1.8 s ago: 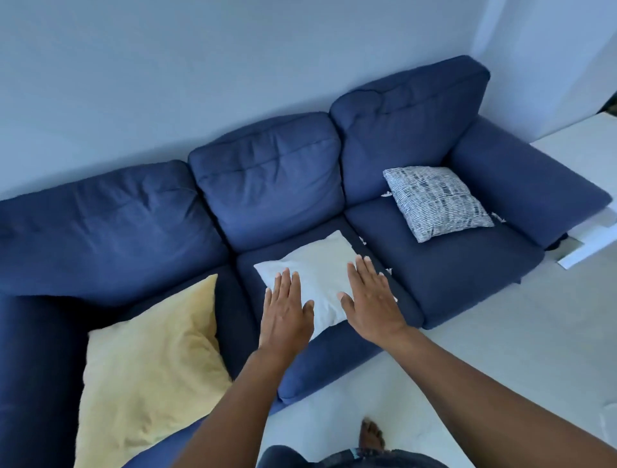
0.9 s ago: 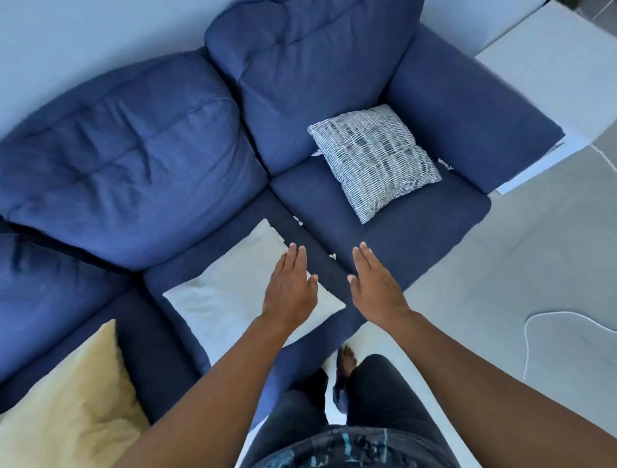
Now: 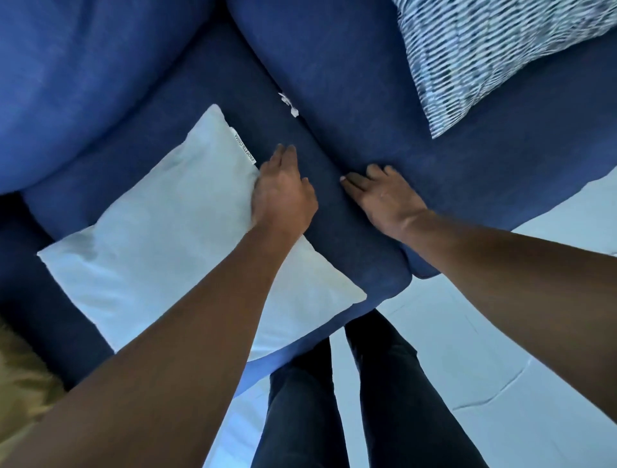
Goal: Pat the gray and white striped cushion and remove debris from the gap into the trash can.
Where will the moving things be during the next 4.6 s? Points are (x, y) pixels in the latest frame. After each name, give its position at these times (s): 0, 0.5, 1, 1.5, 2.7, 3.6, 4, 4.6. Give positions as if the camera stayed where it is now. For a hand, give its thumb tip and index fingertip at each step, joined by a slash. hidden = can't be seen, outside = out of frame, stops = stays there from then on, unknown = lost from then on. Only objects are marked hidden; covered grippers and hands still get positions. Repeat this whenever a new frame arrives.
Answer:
white tissue scrap: (289, 105) (297, 112) (295, 107) (298, 172) outside outside outside outside
white tissue scrap: (348, 185) (345, 182) (346, 181) (370, 236) outside outside outside outside
left hand: (301, 179)/(286, 146) (300, 122)/(291, 102) (290, 112)/(293, 112) (284, 176)/(293, 194) outside outside outside outside
right hand: (362, 195)/(345, 172) (356, 186)/(346, 181) (354, 185)/(348, 186) (384, 235)/(373, 242) outside outside outside outside

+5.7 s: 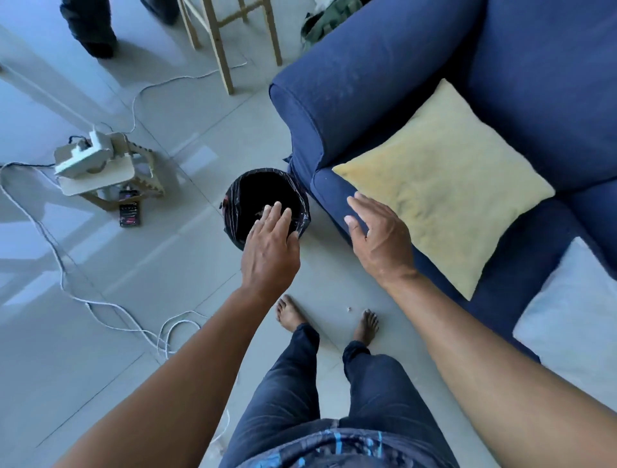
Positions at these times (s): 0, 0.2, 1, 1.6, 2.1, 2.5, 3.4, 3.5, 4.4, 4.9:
left hand: (295, 235)/(289, 211) (350, 252)/(347, 226) outside outside outside outside outside outside outside outside
right hand: (358, 223)/(358, 204) (426, 257)/(429, 238) outside outside outside outside outside outside outside outside

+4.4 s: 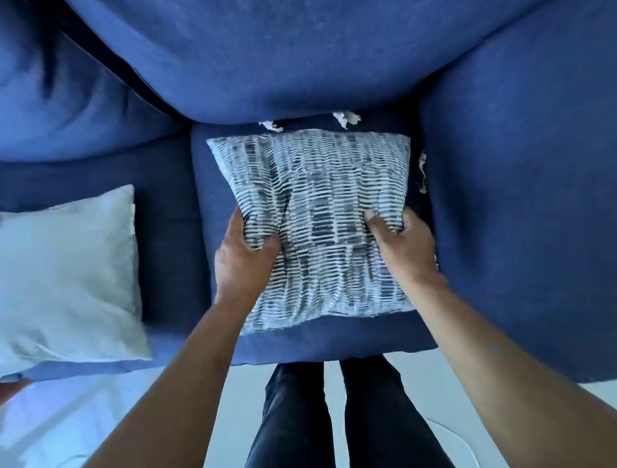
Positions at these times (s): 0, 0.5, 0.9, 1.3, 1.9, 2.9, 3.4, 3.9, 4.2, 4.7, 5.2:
gray and white striped cushion: (321, 227) (319, 266) (315, 262) stops
white tissue scrap: (271, 125) (271, 125) (271, 125) (274, 131) (278, 142) (20, 412) outside outside outside outside outside
crumpled white tissue wad: (346, 119) (346, 119) (346, 119) (334, 116) (338, 143) (147, 314) outside outside outside outside outside
left hand: (271, 239)/(255, 216) (269, 217)/(251, 194) (286, 132)/(265, 127) (274, 130)/(269, 126) (271, 148)/(273, 145) (20, 422)/outside outside outside outside outside outside
right hand: (368, 216)/(378, 220) (369, 220)/(391, 201) (338, 147)/(344, 120) (333, 128)/(332, 111) (350, 150)/(340, 145) (185, 323)/(136, 309) outside outside outside outside outside

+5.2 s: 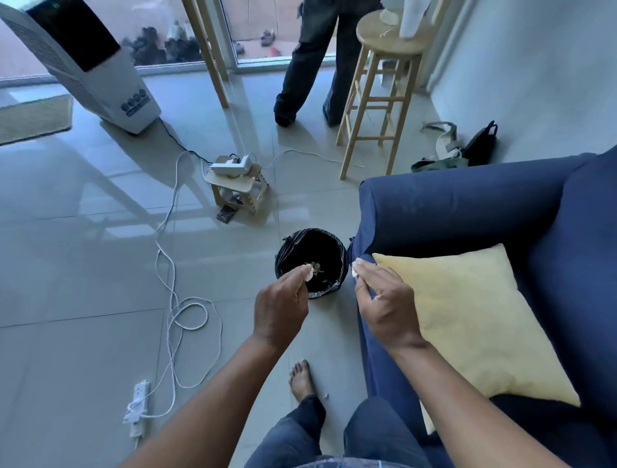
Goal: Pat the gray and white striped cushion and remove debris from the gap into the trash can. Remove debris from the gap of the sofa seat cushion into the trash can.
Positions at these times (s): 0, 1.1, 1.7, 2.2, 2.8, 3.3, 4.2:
crumpled white tissue wad: (355, 270) (319, 241) hidden hidden hidden hidden hidden
left hand: (300, 278)/(308, 266) (298, 250)/(300, 244) (312, 223)/(313, 206) (373, 308)/(386, 281) outside outside/(426, 454) (370, 417)/(381, 410)
right hand: (362, 277)/(356, 263) (326, 253)/(324, 241) (342, 234)/(352, 220) (405, 340)/(429, 330) outside outside (412, 451)/(434, 451)

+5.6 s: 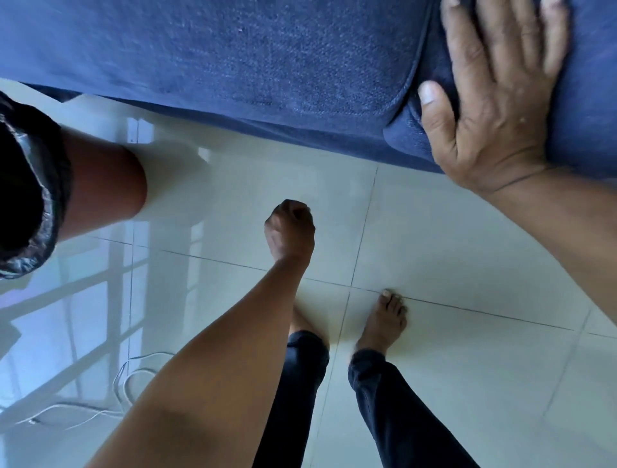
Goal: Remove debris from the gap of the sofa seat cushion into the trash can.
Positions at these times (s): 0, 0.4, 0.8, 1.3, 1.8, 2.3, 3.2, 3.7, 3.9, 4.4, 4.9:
tiny white paper bit: (297, 209) (238, 203) outside outside outside hidden hidden hidden hidden hidden hidden
left hand: (296, 217)/(307, 218) (204, 210)/(216, 213) outside outside outside outside unknown
right hand: (389, 294)/(393, 279) (406, 71)/outside outside unknown

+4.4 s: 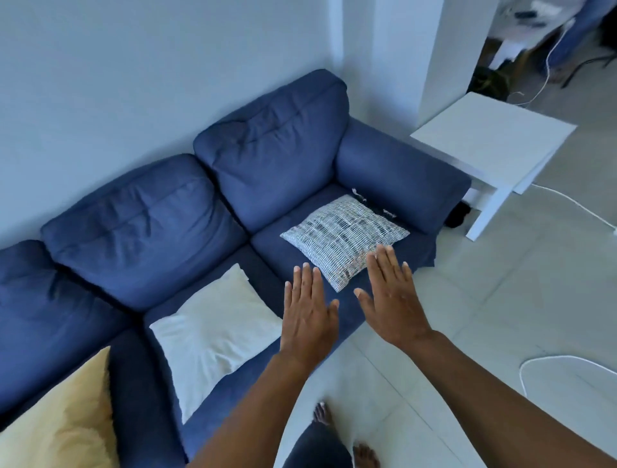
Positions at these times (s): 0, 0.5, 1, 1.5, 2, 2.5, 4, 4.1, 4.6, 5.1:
long twisted tissue strip: (359, 195) (359, 195) (359, 195) (359, 195) (359, 195) (354, 188) (338, 154) (334, 153) (313, 160) (275, 201)
short twisted tissue strip: (389, 213) (389, 213) (389, 213) (389, 213) (389, 213) (390, 213) (366, 153) (358, 150) (329, 137) (285, 164)
left hand: (336, 293)/(316, 263) (375, 212)/(361, 191) (370, 192)/(358, 176) (376, 185)/(363, 175) (367, 199)/(359, 189) (361, 200)/(356, 193) (338, 155)/(339, 153) (333, 154)/(332, 152) (313, 165)/(313, 161) (277, 206)/(274, 202)
right hand: (363, 288)/(375, 252) (399, 225)/(409, 198) (394, 194)/(402, 175) (394, 198)/(398, 185) (380, 223)/(385, 210) (384, 225)/(390, 217) (369, 155)/(365, 154) (361, 151)/(357, 150) (330, 139)/(325, 139) (286, 165)/(283, 168)

